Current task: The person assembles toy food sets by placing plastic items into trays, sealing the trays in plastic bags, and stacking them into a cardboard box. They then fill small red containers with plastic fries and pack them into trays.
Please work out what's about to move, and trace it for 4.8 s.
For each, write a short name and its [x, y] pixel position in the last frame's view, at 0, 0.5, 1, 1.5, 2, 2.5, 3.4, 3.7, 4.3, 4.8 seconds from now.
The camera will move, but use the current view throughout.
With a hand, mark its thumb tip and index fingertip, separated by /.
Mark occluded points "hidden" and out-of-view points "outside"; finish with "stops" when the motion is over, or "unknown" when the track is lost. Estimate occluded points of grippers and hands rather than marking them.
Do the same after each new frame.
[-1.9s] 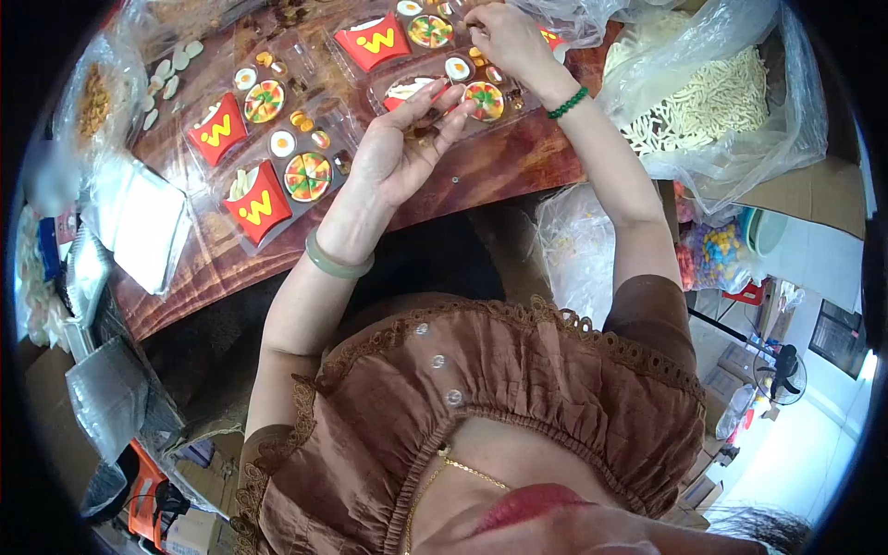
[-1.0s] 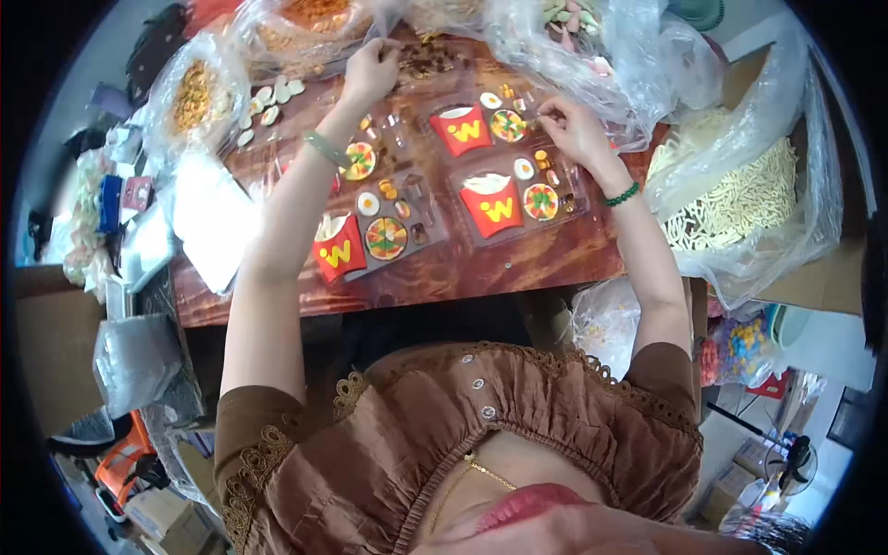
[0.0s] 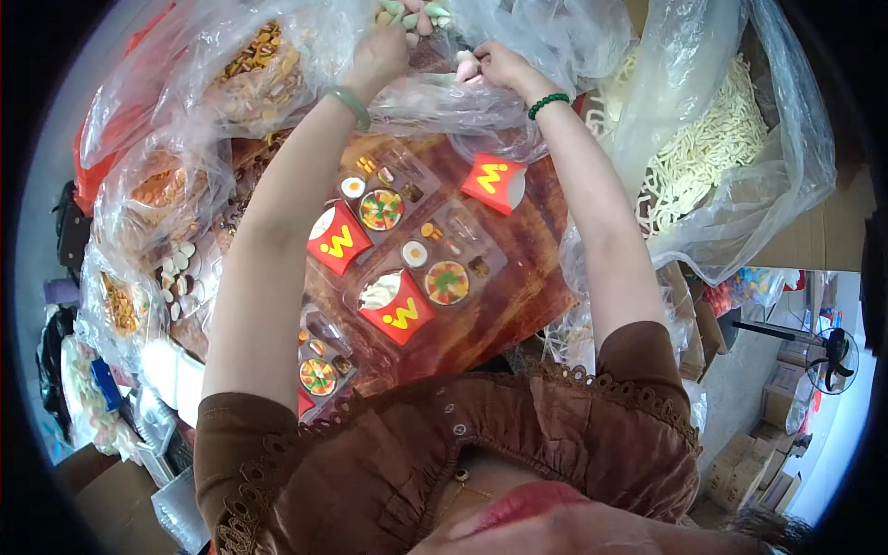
cream toy ice cream cone: hidden [501, 71] [461, 227] stops
mint green toy ice cream cone: hidden hidden hidden hidden [448, 101] [432, 123] [400, 170] [397, 169] stops
pink toy ice cream cone: hidden hidden hidden hidden hidden hidden [252, 292] [273, 274] [320, 348] [301, 389]
left hand: [414, 56]/[413, 50] [471, 78]/[465, 74] [473, 82]/[467, 78] [440, 45]/[434, 45] [400, 28]/[397, 31] [363, 42]/[363, 45] [262, 304]/[248, 302] [280, 291]/[267, 285] [338, 401]/[309, 395] [252, 458]/[242, 426]
right hand: [475, 63]/[477, 51] [509, 94]/[510, 75] [472, 227]/[482, 196] [469, 91]/[469, 78] [454, 140]/[453, 133] [455, 85]/[454, 77] [373, 208]/[363, 186] [341, 271]/[331, 251] [320, 355]/[314, 329] [260, 463]/[232, 433]

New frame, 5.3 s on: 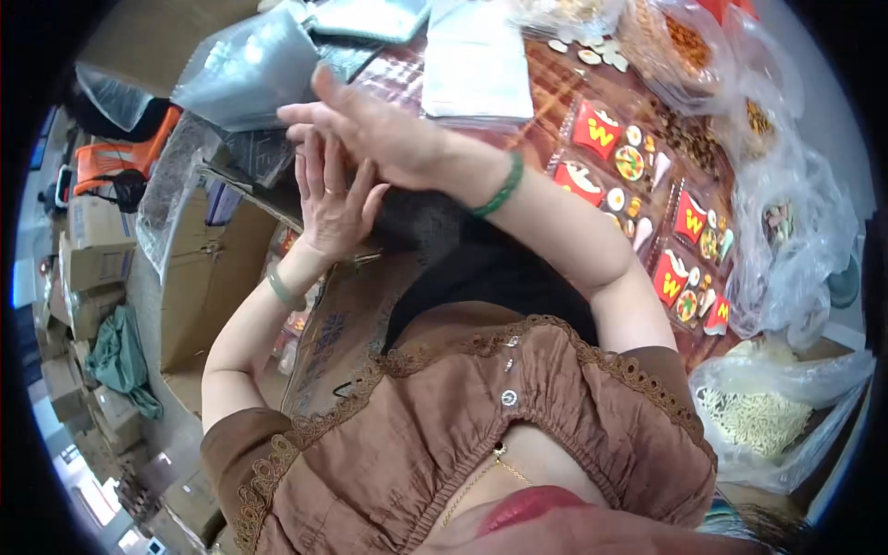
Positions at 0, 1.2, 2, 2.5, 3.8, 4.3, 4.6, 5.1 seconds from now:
clear tray of toy food: [604, 205] [604, 205] [604, 205] [604, 205] [604, 205] [604, 205] [598, 221] [583, 211]
clear plastic tray lid: hidden [365, 14] [596, 145] [592, 211] [601, 222] [601, 222] [601, 222] [586, 212]
left hand: [380, 187]/[361, 138] [383, 58]/[379, 32] [538, 111]/[544, 105] [483, 109]/[488, 84] [482, 75]/[472, 73] [478, 75]/[479, 68] [495, 89]/[489, 74] [500, 98]/[471, 89]
right hand: [324, 76]/[289, 127] [387, 32]/[391, 29] [618, 197]/[620, 103] [586, 248]/[592, 180] [516, 92]/[519, 53] [534, 116]/[542, 58] [591, 255]/[602, 181] [579, 248]/[584, 177]

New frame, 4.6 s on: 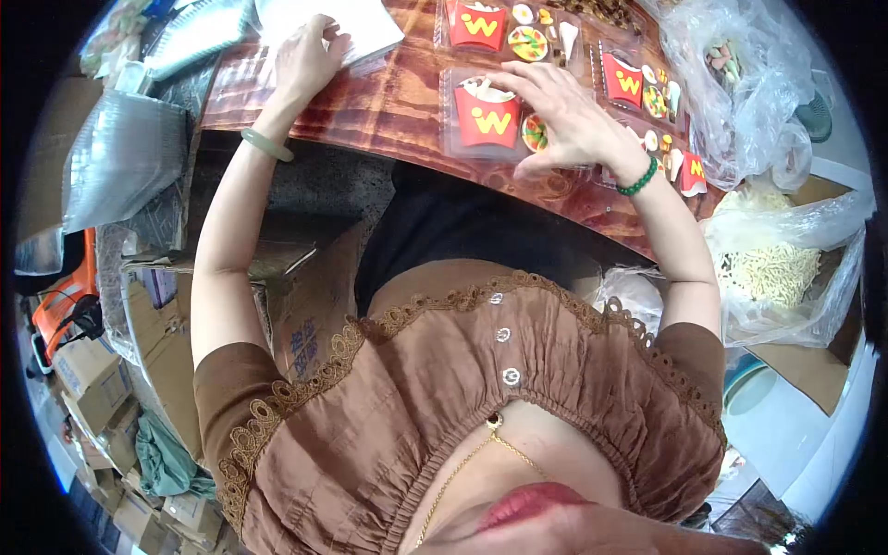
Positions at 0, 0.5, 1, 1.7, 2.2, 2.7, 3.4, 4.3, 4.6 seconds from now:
clear tray of toy food: [518, 118] [498, 113] [428, 82] [414, 74] [406, 68] [406, 57] [381, 60] [432, 117] [419, 97]
pink toy ice cream cone: hidden hidden hidden hidden hidden hidden hidden [485, 170] [476, 150]
clear plastic tray lid: [518, 118] [492, 115] [418, 84] [405, 78] [397, 72] [399, 59] [376, 65] [434, 128] [422, 110]
clear self-seal plastic bag: [330, 28] [331, 30] [335, 33] [331, 31] [329, 25] [323, 20] [335, 41] [421, 113] [410, 98]
left hand: [343, 34]/[331, 23] [352, 40]/[320, 47] [339, 41]/[322, 39] [346, 35]/[334, 28] [344, 42]/[335, 23] [330, 52]/[355, 29] [331, 75]/[328, 67] [414, 106]/[416, 96] [456, 142]/[458, 133]
right hand: [521, 158]/[497, 73] [501, 157]/[470, 77] [430, 114]/[399, 43] [415, 106]/[390, 39] [411, 100]/[379, 31] [408, 85]/[384, 13] [360, 93]/[379, 23] [490, 187]/[471, 131] [490, 153]/[497, 110]

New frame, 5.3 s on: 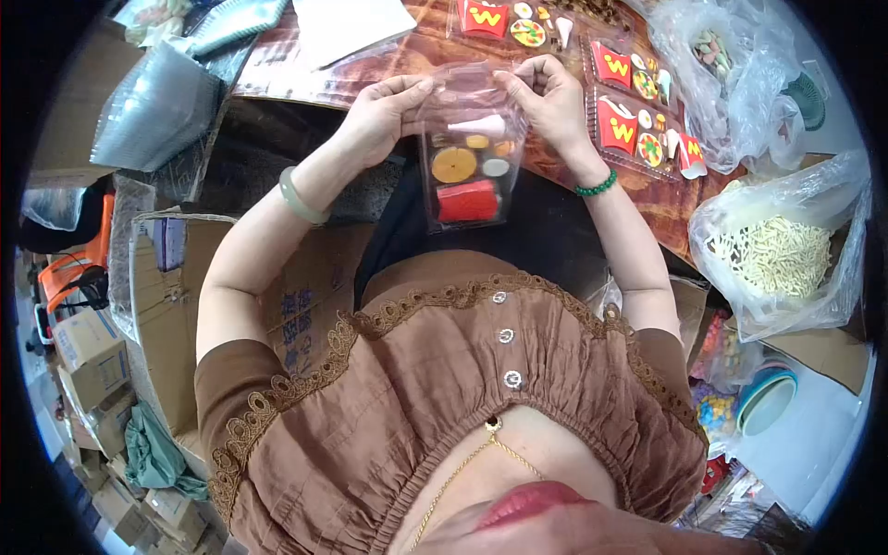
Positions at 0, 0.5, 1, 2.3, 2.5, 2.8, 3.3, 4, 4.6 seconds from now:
clear tray of toy food: [469, 166] [473, 175] [475, 169] [461, 195] stops
pink toy ice cream cone: [480, 126] [510, 140] [480, 113] [494, 193] hidden hidden hidden hidden hidden
clear plastic tray lid: hidden hidden hidden hidden [228, 17] [228, 17] [226, 22] [220, 11] outside
clear self-seal plastic bag: [469, 153] [473, 166] [476, 159] [461, 195] stops
left hand: [428, 79]/[443, 84] [438, 77]/[449, 72] [432, 109]/[433, 94] [463, 218]/[485, 185] [382, 92]/[385, 73] [279, 58]/[273, 38] [259, 49]/[249, 27] [256, 37]/[226, 22] outside
right hand: [507, 75]/[520, 73] [451, 69]/[446, 59] [525, 95]/[517, 81] [446, 115]/[443, 91] [293, 10]/outside [244, 26]/[258, 12] [252, 22]/[263, 13] outside [524, 23]/outside

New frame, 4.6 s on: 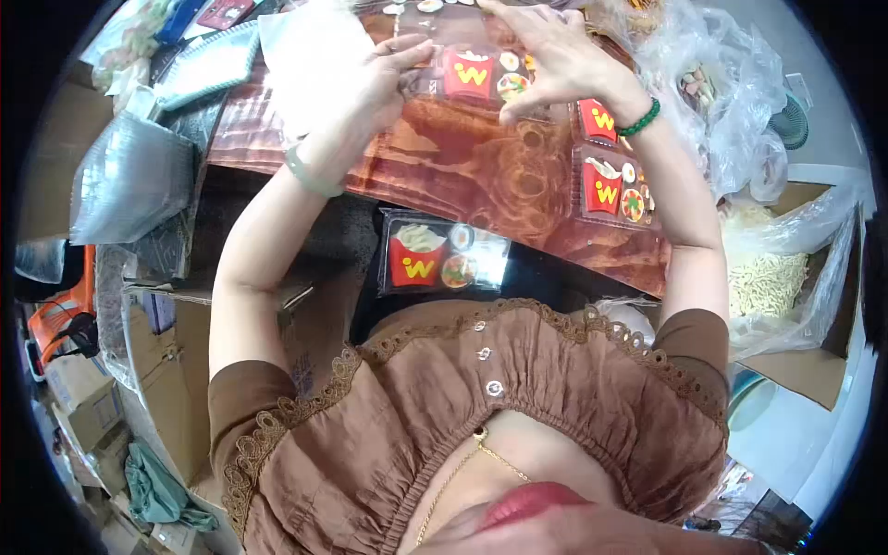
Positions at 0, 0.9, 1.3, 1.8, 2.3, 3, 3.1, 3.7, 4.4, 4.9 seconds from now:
clear tray of toy food: [497, 76] [468, 98] [464, 99] [461, 98] [426, 104] [414, 96] [411, 93] [389, 101] [377, 100] [385, 109]
clear plastic tray lid: [475, 67] [467, 98] [463, 99] [460, 98] [424, 105] [413, 97] [409, 93] [388, 102] [377, 101] [384, 110]
clear self-seal plastic bag: [316, 62] [316, 62] [329, 69] [326, 69] [322, 72] [313, 74] [313, 70] [319, 76] [316, 86] [323, 87]
left hand: [419, 45]/[422, 38] [346, 101]/[333, 85] [339, 90]/[329, 86] [342, 83]/[333, 69] [356, 85]/[339, 81] [363, 80]/[360, 67] [348, 84]/[345, 74] [361, 103]/[354, 99] [354, 100]/[349, 86] [370, 99]/[373, 89]
right hand: [515, 93]/[492, 37] [473, 131]/[465, 61] [462, 134]/[451, 65] [458, 132]/[449, 64] [441, 131]/[401, 72] [419, 119]/[384, 58] [413, 116]/[391, 56] [373, 123]/[404, 63] [361, 111]/[397, 57] [372, 140]/[393, 63]

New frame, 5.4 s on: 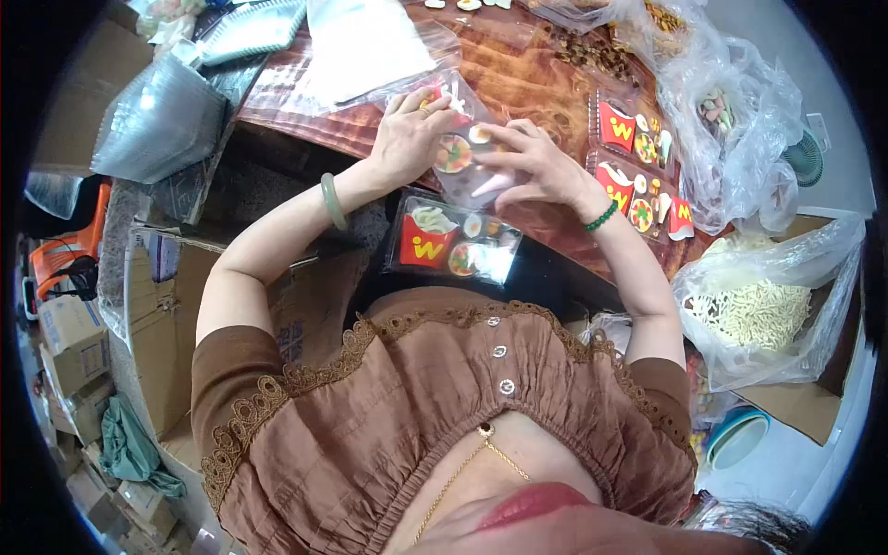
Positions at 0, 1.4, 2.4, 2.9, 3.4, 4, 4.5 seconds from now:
clear tray of toy food: [455, 143] [455, 156] [466, 227] [473, 223] [475, 218] [464, 226] [461, 227]
pink toy ice cream cone: [494, 183] [492, 197] [476, 177] [483, 171] [482, 164] [485, 176] [528, 277]
clear self-seal plastic bag: [444, 132] [450, 149] [464, 211] [474, 211] [476, 202] [467, 218] [459, 224]
left hand: [440, 131]/[450, 111] [452, 167]/[479, 150] [414, 140]/[424, 141] [436, 131]/[444, 124] [439, 153]/[437, 140] [444, 187]/[448, 165] [452, 350]/[424, 230]
right hand: [501, 203]/[480, 159] [508, 205]/[490, 181] [501, 123]/[506, 131] [447, 113]/[444, 103] [547, 138]/[534, 131] [541, 175]/[537, 177] [522, 223]/[503, 211]

